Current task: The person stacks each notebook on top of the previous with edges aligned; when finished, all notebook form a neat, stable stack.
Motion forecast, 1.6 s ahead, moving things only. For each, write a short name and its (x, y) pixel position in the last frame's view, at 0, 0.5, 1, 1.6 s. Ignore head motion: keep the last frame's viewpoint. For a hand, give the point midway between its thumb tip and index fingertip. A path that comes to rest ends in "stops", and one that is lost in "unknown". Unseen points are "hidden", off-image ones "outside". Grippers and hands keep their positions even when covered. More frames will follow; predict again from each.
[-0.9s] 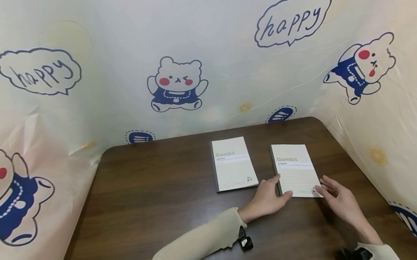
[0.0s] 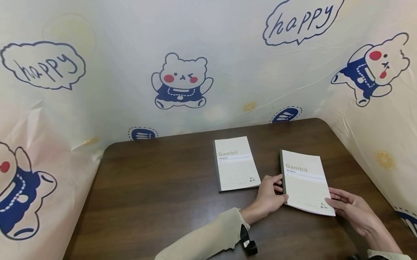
white Gambit notebook: (306, 181) (293, 173) (252, 162) (236, 162)
left hand: (279, 186) (265, 182) (228, 173) (213, 173)
right hand: (320, 193) (306, 185) (265, 169) (249, 169)

